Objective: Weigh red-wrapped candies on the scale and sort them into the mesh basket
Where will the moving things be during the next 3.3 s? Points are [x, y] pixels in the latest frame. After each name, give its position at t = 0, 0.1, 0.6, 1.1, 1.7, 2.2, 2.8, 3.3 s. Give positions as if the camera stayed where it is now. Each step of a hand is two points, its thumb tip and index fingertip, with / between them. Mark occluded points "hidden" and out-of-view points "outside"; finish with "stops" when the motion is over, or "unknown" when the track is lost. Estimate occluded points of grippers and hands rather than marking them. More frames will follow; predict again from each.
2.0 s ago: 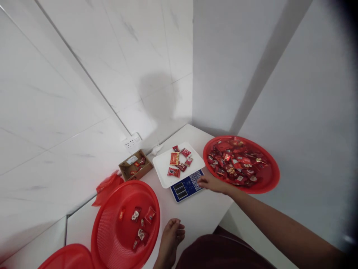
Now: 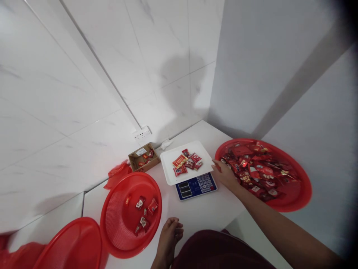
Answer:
left hand: [179, 218]/[177, 221] [180, 217]/[179, 220] [184, 211]/[183, 213] [181, 219]/[180, 221] [180, 218]/[179, 220] [179, 218]/[178, 221] [171, 217]/[170, 219] [120, 218]/[112, 215]
right hand: [213, 165]/[211, 160] [221, 168]/[219, 162] [228, 181]/[227, 175] [224, 183]/[224, 176] [223, 179]/[223, 173] [203, 171]/[201, 164] [195, 169]/[193, 161] [209, 173]/[205, 166]

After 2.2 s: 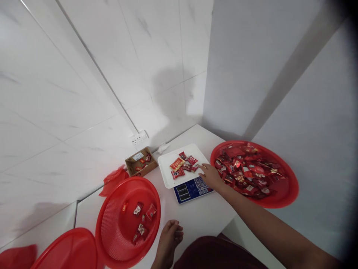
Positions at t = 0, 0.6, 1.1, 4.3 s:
red mesh basket: [128, 222] [128, 222] [128, 222] [147, 224]
red and white candy packet: [192, 160] [189, 162] [157, 199] [157, 199]
left hand: [178, 221]/[177, 224] [170, 220]/[169, 223] [117, 225]/[109, 223] [177, 255]/[178, 223]
right hand: [200, 173]/[198, 166] [192, 171]/[190, 163] [205, 174]/[202, 168] [175, 183]/[170, 170]

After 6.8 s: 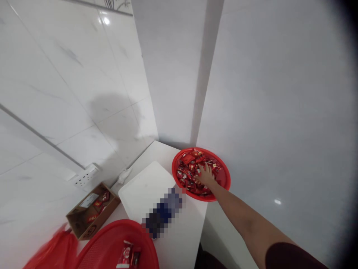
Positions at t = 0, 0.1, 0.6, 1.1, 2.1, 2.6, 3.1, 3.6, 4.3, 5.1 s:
dark red candy packet: hidden hidden hidden hidden [164, 197] [151, 186] [151, 186] [151, 186] [151, 186] [153, 182]
large red square candy packet: hidden hidden hidden hidden [153, 234] [171, 255] [173, 249] [150, 193] [147, 188] [147, 188]
small red and white candy: hidden hidden hidden hidden [139, 241] [155, 259] [155, 264] outside [166, 253] [129, 193]
right hand: [196, 176]/[199, 165] [195, 177]/[195, 164] [196, 189]/[192, 175] [203, 169]/[200, 166] [162, 192]/[161, 190] [164, 255]/[168, 264] [171, 254]/[170, 256] [154, 204]/[154, 204] [165, 250]/[169, 249] [154, 185]/[154, 180]

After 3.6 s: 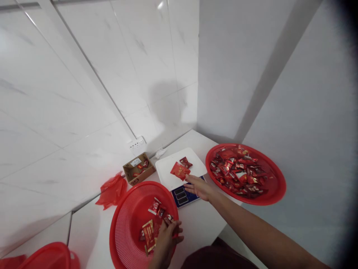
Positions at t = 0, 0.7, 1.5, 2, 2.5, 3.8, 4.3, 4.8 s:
small red and white candy: [168, 221] [188, 217] [164, 165] stops
red candy with round logo: hidden hidden hidden hidden hidden [196, 188] [167, 173] [167, 173]
small orange-red candy: hidden hidden hidden hidden hidden [173, 228] [174, 228] [183, 227]
left hand: [177, 219]/[177, 220] [184, 215]/[185, 220] [172, 209]/[172, 207] [174, 205]/[172, 205] [187, 187]/[186, 188] [173, 216]/[169, 213] [174, 215]/[171, 211] [184, 214]/[182, 209]
right hand: [186, 177]/[184, 178] [190, 211]/[193, 213] [187, 164]/[186, 161] [215, 176]/[216, 166] [227, 167]/[226, 166] [189, 180]/[193, 183] [175, 182]/[173, 178] [188, 216]/[186, 212]

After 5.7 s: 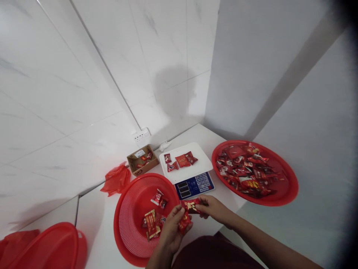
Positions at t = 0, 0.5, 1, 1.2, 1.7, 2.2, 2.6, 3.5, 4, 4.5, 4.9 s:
small orange-red candy: hidden hidden [192, 193] [191, 177] [186, 169] [186, 169] [186, 169] [184, 167] hidden hidden hidden
red and gold candy packet: [192, 206] [184, 200] [183, 201] [181, 205] [189, 218] [204, 220] [206, 218] hidden hidden hidden [211, 202]
small orange-red candy: [184, 223] [186, 213] [181, 221] [179, 224] [181, 226] [184, 227] [187, 219] [178, 226] [180, 220] hidden hidden
left hand: [186, 208]/[184, 207] [185, 198]/[184, 197] [181, 201]/[179, 201] [178, 204]/[177, 206] [191, 212]/[187, 214] [186, 212]/[181, 209] [188, 211]/[182, 202] [180, 215]/[177, 210] [182, 217]/[179, 205] [198, 215]/[192, 196] [187, 198]/[181, 184]
right hand: [194, 207]/[196, 208] [190, 213]/[190, 207] [193, 193]/[193, 196] [192, 177]/[192, 178] [189, 210]/[183, 208] [194, 211]/[190, 207] [194, 206]/[195, 207] [186, 170]/[185, 170] [227, 164]/[224, 165] [188, 202]/[185, 210] [204, 186]/[203, 193]

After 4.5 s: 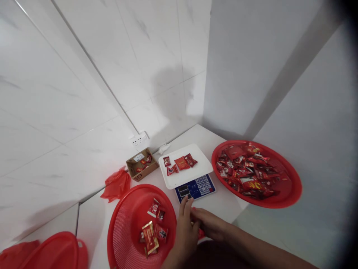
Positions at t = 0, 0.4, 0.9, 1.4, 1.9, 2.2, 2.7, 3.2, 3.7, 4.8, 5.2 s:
red mesh basket: [142, 232] [142, 232] [142, 232] [142, 232] [142, 232] [142, 232] [142, 232] [142, 232] [127, 233] [143, 229] [143, 228]
small red and white candy: [167, 161] [167, 161] [167, 160] [166, 161] [177, 160] stops
red candy with round logo: [172, 170] [172, 170] [174, 169] [182, 176] [184, 173] [184, 174] [181, 176] stops
red and gold candy packet: hidden [212, 207] [234, 191] [233, 190] [234, 189] [236, 189] [231, 188] [225, 188] [220, 187] [231, 192] [231, 192]
left hand: [199, 222]/[192, 201] [187, 204]/[181, 189] [178, 174]/[171, 162] [178, 167]/[170, 159] [189, 172]/[182, 161] [190, 185]/[184, 173] [186, 206]/[180, 196] [193, 207]/[188, 197] [166, 215]/[159, 204] [175, 237]/[172, 220] [182, 189]/[182, 177]
right hand: [188, 208]/[185, 216] [204, 190]/[204, 198] [226, 178]/[227, 180] [226, 177]/[226, 180] [227, 177]/[228, 180] [230, 177]/[229, 178] [231, 177]/[229, 172] [228, 171]/[230, 170] [212, 176]/[211, 172] [223, 180]/[223, 179] [224, 180]/[223, 178]

